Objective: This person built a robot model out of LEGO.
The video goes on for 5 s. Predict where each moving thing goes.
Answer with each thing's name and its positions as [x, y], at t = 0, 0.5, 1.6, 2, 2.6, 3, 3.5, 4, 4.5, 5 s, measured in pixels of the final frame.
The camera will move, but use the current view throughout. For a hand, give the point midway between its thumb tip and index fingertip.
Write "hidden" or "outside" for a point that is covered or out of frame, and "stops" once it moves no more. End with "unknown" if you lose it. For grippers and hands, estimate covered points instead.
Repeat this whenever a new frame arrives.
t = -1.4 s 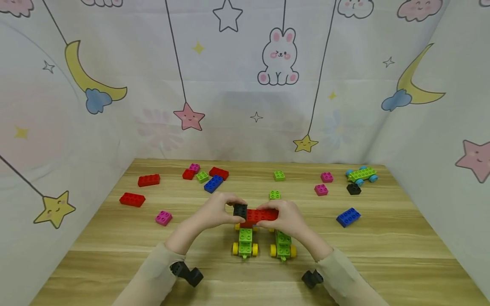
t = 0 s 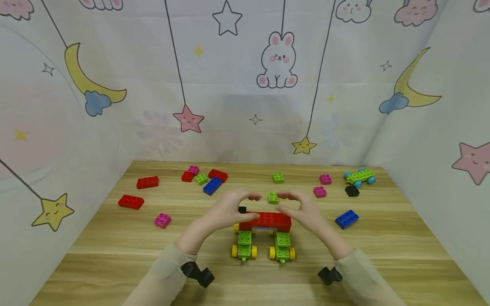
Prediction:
black square brick: [352, 191] [352, 191] [352, 191] [352, 190] [352, 190] [352, 192] [352, 192] [351, 188] [345, 179] [325, 186]
left hand: [257, 206] [271, 212] [271, 216] stops
right hand: [272, 200] [309, 184] [348, 179] [346, 185] [344, 188] [343, 189] [343, 191] [342, 187] [336, 179] [316, 185]

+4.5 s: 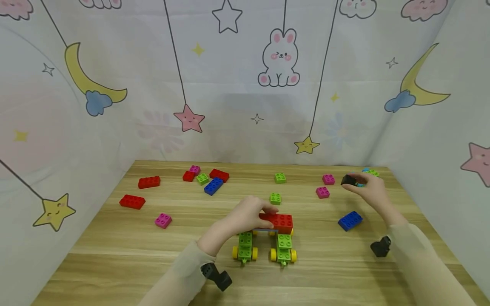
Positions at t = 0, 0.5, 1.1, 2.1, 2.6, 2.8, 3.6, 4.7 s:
black square brick: [348, 180] [328, 188] [301, 207] [295, 217] stops
right hand: [339, 179] [319, 186] [292, 204] [284, 216] stops

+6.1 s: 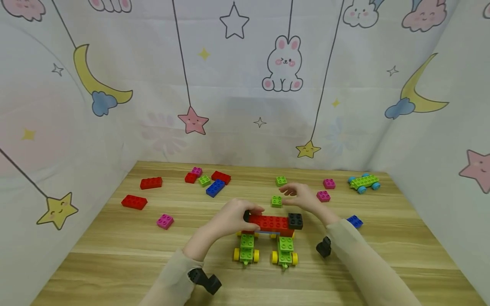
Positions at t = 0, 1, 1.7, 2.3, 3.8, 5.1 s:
lime green square brick: [276, 201] [276, 201] [278, 201] [280, 192] [263, 213] [262, 216]
right hand: [275, 195] [270, 200] [272, 199] [274, 191] [257, 213] [259, 217]

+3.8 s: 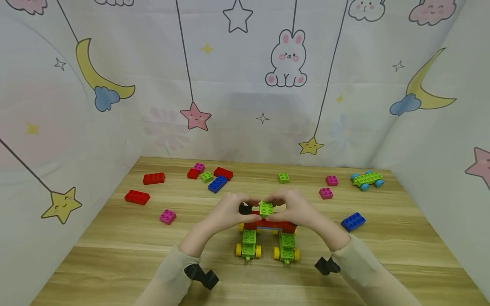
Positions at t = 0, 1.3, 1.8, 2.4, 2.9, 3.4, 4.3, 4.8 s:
right hand: [260, 210] [261, 213] [261, 213] [261, 214] [261, 214] [261, 214] [267, 200] [280, 177]

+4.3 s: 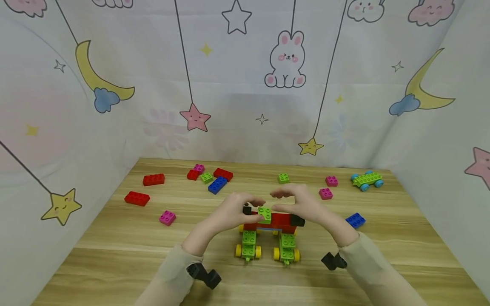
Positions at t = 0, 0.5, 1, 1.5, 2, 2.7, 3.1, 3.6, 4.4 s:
right hand: [267, 200] [280, 177] [283, 171] [282, 171] [280, 174] [277, 177] [278, 177] stops

